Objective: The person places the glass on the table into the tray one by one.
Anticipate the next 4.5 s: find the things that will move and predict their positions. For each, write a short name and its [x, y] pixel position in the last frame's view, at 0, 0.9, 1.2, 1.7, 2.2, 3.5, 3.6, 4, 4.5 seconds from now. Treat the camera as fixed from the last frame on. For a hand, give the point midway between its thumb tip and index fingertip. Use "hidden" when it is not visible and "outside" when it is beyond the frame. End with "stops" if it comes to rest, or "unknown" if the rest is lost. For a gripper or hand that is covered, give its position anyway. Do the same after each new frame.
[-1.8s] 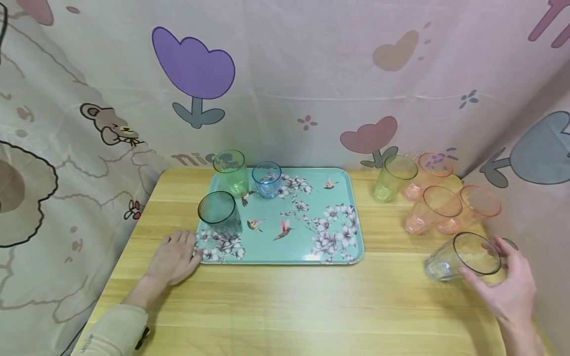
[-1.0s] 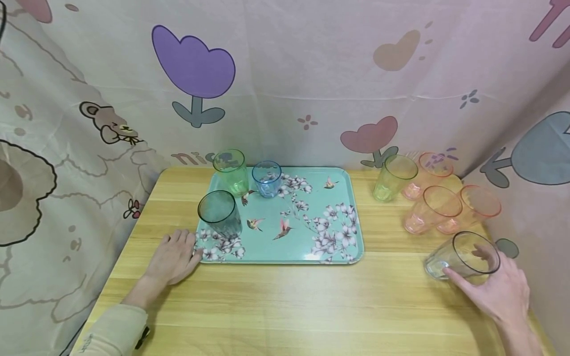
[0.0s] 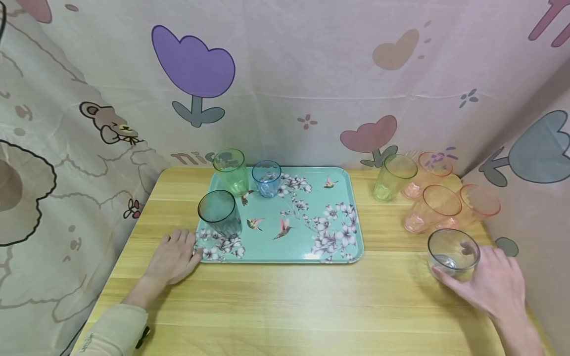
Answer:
tall blue transparent glass: [452, 255] [428, 250] [410, 250] [386, 247] [366, 243] [314, 220] [311, 218] [297, 212] [278, 208]
right hand: [448, 265] [433, 258] [416, 256] [389, 250] [366, 247] [307, 224] [302, 222] [288, 216] [271, 213]

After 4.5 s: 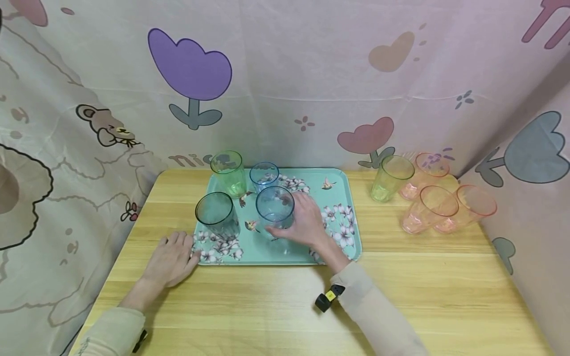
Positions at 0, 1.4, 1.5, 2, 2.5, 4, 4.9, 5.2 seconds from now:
tall blue transparent glass: [276, 210] [258, 213] stops
right hand: [269, 214] [252, 216] [252, 216] [253, 214] [264, 214] [358, 235] [415, 241] [428, 233]

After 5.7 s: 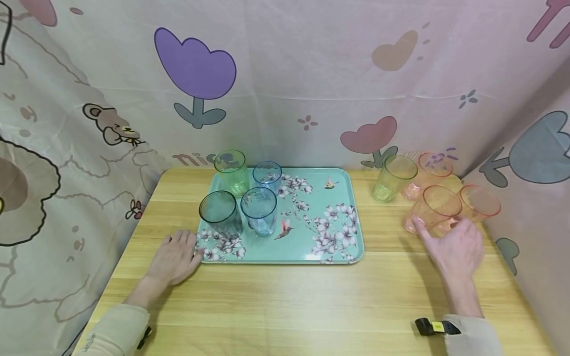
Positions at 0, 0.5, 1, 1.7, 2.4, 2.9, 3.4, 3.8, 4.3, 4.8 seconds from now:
pink-orange transparent glass: [433, 211] [433, 210] [428, 209] [415, 207] [396, 205] [382, 202] [367, 198] [357, 190] [343, 180] [326, 174]
right hand: [435, 225] [432, 221] [428, 221] [416, 222] [402, 216] [390, 214] [373, 209] [362, 201] [344, 183] [325, 182]

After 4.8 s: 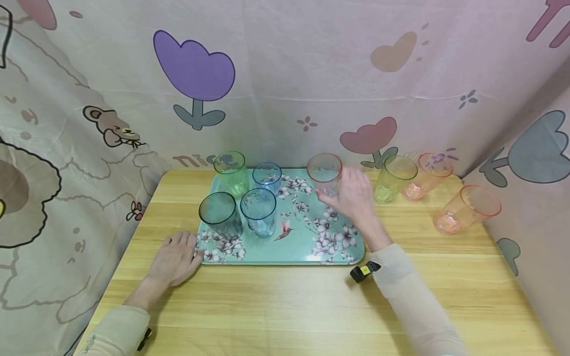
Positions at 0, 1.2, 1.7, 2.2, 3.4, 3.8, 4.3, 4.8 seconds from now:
pink-orange transparent glass: [326, 175] [301, 173] stops
right hand: [325, 183] [298, 176] [297, 176] [298, 179] [332, 189] [353, 194] [386, 196] [398, 190]

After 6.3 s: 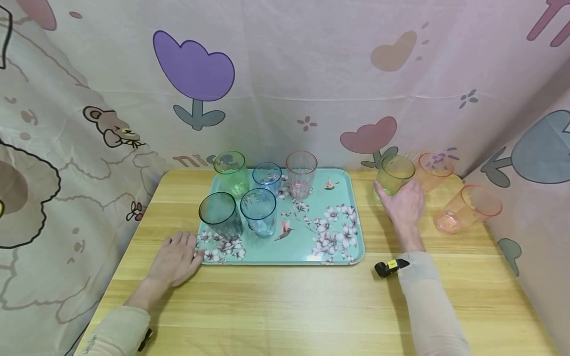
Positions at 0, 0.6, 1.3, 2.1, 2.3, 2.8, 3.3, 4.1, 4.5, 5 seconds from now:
green transparent glass: [394, 178] [387, 179] [374, 180] [352, 190] [347, 192] [329, 202] [314, 208] [303, 206] stops
right hand: [391, 182] [383, 188] [372, 193] [354, 198] [350, 201] [332, 205] [318, 213] [303, 216] [300, 213] [298, 214]

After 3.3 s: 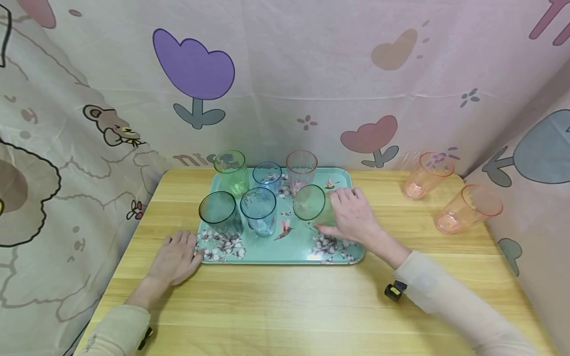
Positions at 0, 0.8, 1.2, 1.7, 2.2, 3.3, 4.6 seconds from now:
green transparent glass: [314, 208] [304, 205] [303, 204] [302, 207] stops
right hand: [319, 212] [303, 215] [300, 213] [298, 213] [301, 217] [333, 210] [417, 218]

